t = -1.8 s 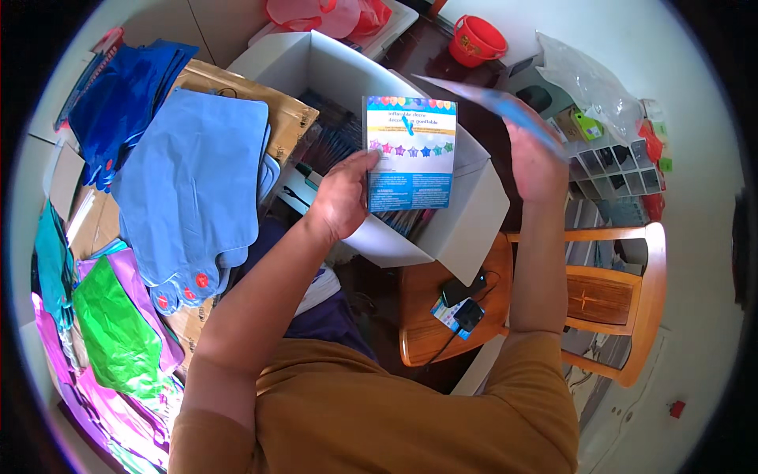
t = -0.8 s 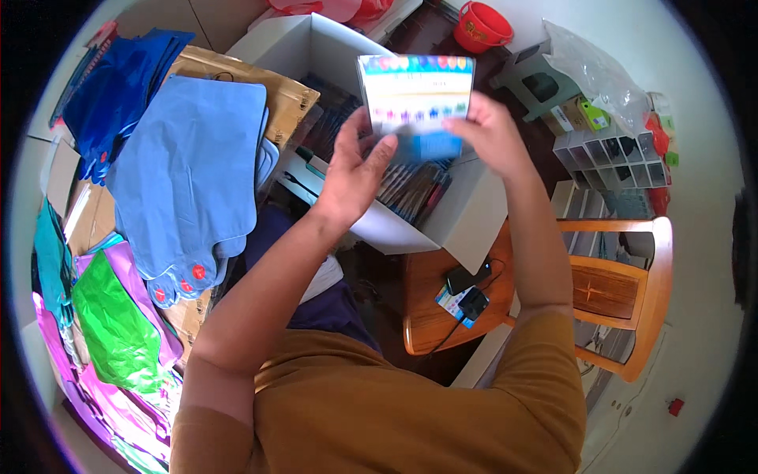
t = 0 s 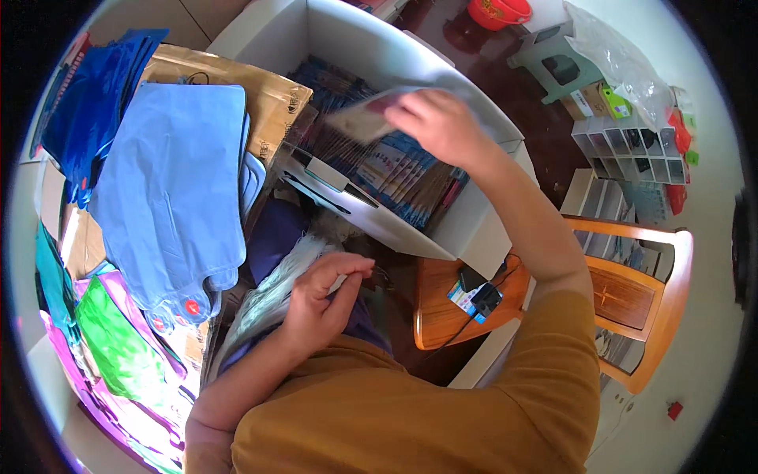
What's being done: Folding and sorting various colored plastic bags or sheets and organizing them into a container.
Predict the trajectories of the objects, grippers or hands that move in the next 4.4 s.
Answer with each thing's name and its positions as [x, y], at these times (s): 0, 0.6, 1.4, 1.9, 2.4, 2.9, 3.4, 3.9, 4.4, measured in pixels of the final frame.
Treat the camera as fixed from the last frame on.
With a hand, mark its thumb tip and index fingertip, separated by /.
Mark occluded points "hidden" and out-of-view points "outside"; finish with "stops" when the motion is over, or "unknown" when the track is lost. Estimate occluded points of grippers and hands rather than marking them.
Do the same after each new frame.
stack of printed balloon packets: [377, 115] [413, 87] [371, 127] [374, 173] hidden hidden hidden hidden hidden
left hand: [357, 280]/[367, 263] [412, 144]/[401, 101] [330, 174]/[353, 164] [318, 275]/[328, 257] [324, 282]/[336, 263] [323, 287]/[332, 267] [319, 290]/[329, 270] [360, 215]/[366, 193] [403, 111]/[388, 123]
right hand: [407, 122]/[403, 115] [447, 100]/[437, 60] [401, 130]/[391, 122] [378, 172]/[369, 170] [389, 188]/[379, 183] [382, 185]/[391, 175] [376, 178]/[387, 171] [371, 156]/[386, 151] [383, 148]/[386, 120]

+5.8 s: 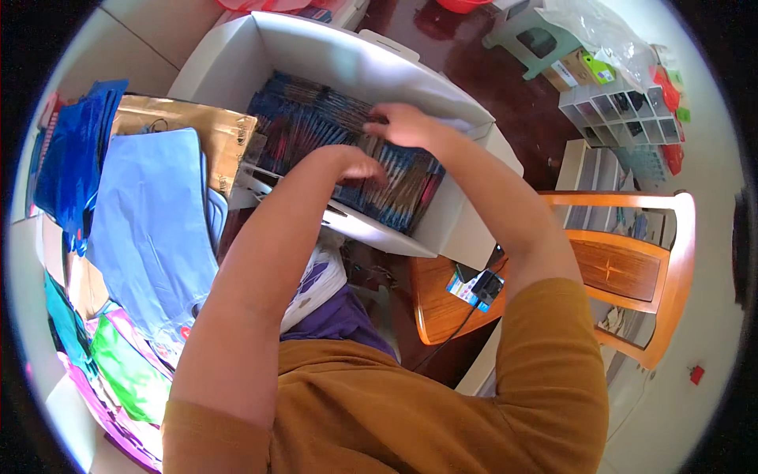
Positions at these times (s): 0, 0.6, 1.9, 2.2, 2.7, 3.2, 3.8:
white plastic strip bundle: [316, 282] [316, 282] [271, 355] [264, 370] [261, 380] [241, 459] [241, 459]
green-topped stack of foil balloons: [128, 367] [128, 367] [128, 367] [128, 367] [128, 367] [146, 367] [141, 370]
left hand: [381, 180]/[372, 179] [369, 191]/[358, 179] [276, 417]/[266, 415] [271, 427]/[258, 423] [267, 430]/[245, 415] outside/[198, 471] [203, 417]/[154, 417]
right hand: [368, 128]/[376, 120] [371, 135]/[377, 134] [284, 317]/[273, 298] [279, 312]/[269, 284] [264, 435]/[270, 425] [167, 381]/[136, 368] [114, 330]/[90, 296]

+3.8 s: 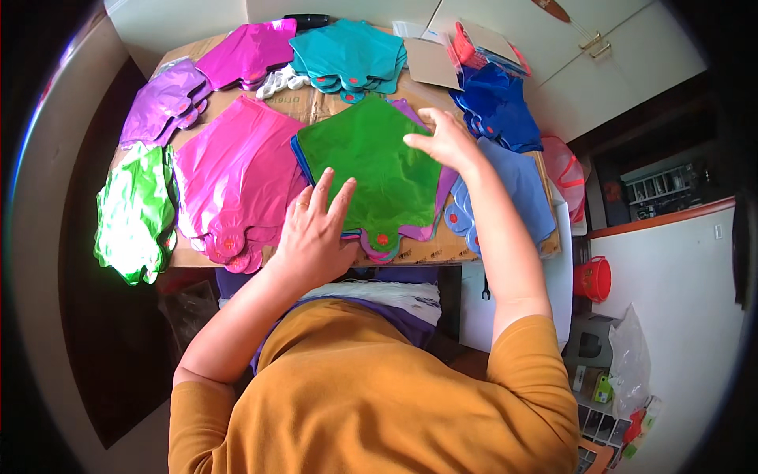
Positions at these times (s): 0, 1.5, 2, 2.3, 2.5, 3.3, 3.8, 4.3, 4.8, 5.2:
green-topped stack of foil balloons: [372, 166] [396, 164] [388, 189] stops
left hand: [356, 246]/[349, 180] [378, 216]/[349, 161] [156, 185]/[152, 177] [162, 140]/[158, 130] [173, 147]/[168, 140] [188, 128]/[194, 114] [187, 129]/[193, 116] [183, 108]/[184, 103] [185, 131]/[182, 126] [188, 133]/[188, 127]
right hand: [408, 140]/[422, 111] [421, 127]/[428, 105] [191, 99]/[176, 89] [201, 111]/[188, 110] [192, 109]/[189, 108] [201, 95]/[195, 105] [204, 97]/[194, 107] [197, 105]/[196, 103] [185, 97]/[189, 99] [168, 59]/[169, 57]

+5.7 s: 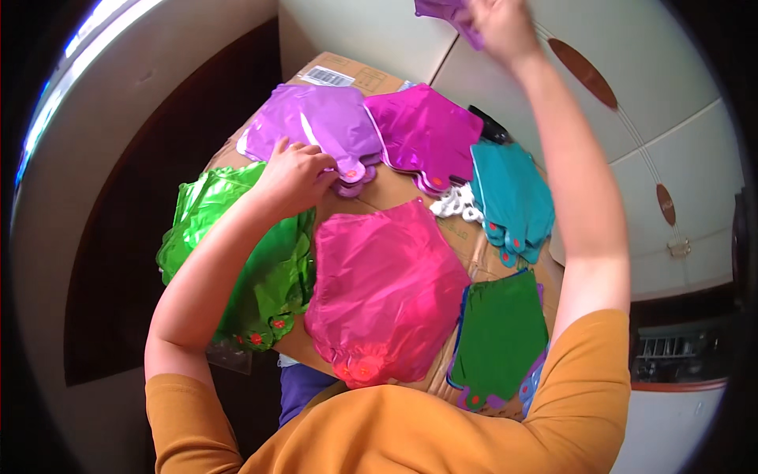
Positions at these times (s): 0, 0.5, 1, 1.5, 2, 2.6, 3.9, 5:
light purple foil balloon: [448, 12] [444, 101] [441, 122] [450, 122] [454, 117] [583, 118] hidden [615, 288]
magenta foil balloon: [424, 133] [424, 133] [424, 133] [430, 126] [448, 137] hidden hidden hidden
teal foil balloon: [514, 193] [514, 193] [514, 193] [514, 193] [514, 193] [514, 193] [546, 151] [590, 274]
left hand: [330, 175]/[330, 168] [417, 186]/[436, 174] [425, 181]/[432, 177] [435, 168]/[436, 159] [433, 185]/[438, 173] [484, 207]/[497, 196] [505, 225]/[506, 206] [570, 311]/[575, 313]
right hand: [465, 0]/outside [451, 137]/[450, 135] [447, 167]/[437, 160] [450, 170]/[442, 164] [447, 144]/[450, 148] [598, 154]/[592, 147] [573, 167]/[573, 164] [587, 310]/[588, 307]

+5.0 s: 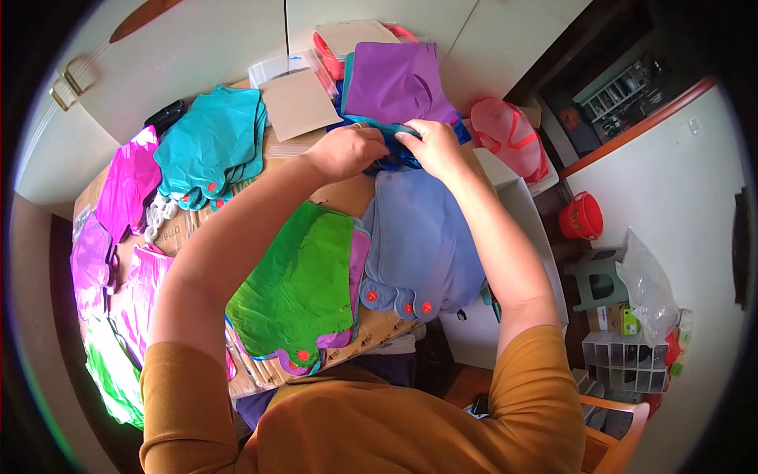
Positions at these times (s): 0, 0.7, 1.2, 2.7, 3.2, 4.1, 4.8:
light purple foil balloon: [397, 83] [401, 88] [398, 82] [438, 230] [441, 224] hidden [231, 272]
teal foil balloon: [353, 104] [375, 112] [347, 87] [405, 248] [379, 241] hidden [256, 345]
left hand: [376, 157]/[385, 153] [387, 147]/[381, 138] [400, 135]/[410, 123] [421, 300]/[422, 297] [440, 277]/[451, 265] [323, 298]/[311, 268] [300, 403]/[300, 396]
right hand: [399, 135]/[402, 129] [402, 153]/[401, 140] [403, 133]/[407, 120] [446, 281]/[448, 267] [445, 279]/[450, 266] [497, 54]/[493, 42] [311, 325]/[292, 291]

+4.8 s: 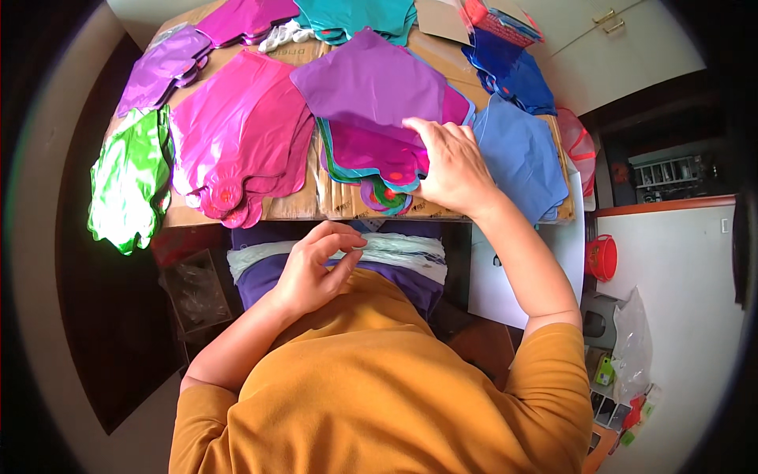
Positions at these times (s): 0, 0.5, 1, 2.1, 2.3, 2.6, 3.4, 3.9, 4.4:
green-topped stack of foil balloons: [355, 178] [363, 161] [374, 196] [384, 200] [388, 205] [388, 205] [367, 140] [362, 182] [356, 216]
light purple foil balloon: [370, 83] [356, 98] [355, 115] [358, 114] [358, 114] [358, 114] [368, 85] [355, 116] [349, 139]
magenta foil balloon: [397, 142] [442, 104] [442, 113] [443, 126] [444, 118] [444, 118] [430, 124] [421, 128] [437, 153]
teal foil balloon: [343, 166] hidden hidden [352, 179] [356, 182] hidden hidden hidden hidden
left hand: [354, 252]/[360, 243] [366, 230]/[377, 236] [349, 205]/[381, 224] [373, 207]/[381, 198] [365, 212]/[372, 200] [367, 240]/[376, 232] [364, 206]/[387, 192] [365, 224]/[379, 215] [355, 213]/[369, 206]
right hand: [405, 173]/[410, 130] [395, 168]/[411, 148] [380, 218]/[394, 156] [413, 194]/[413, 183] [425, 190]/[429, 173] [375, 198]/[399, 134] [425, 178]/[420, 173] [414, 189]/[403, 170] [410, 240]/[389, 198]

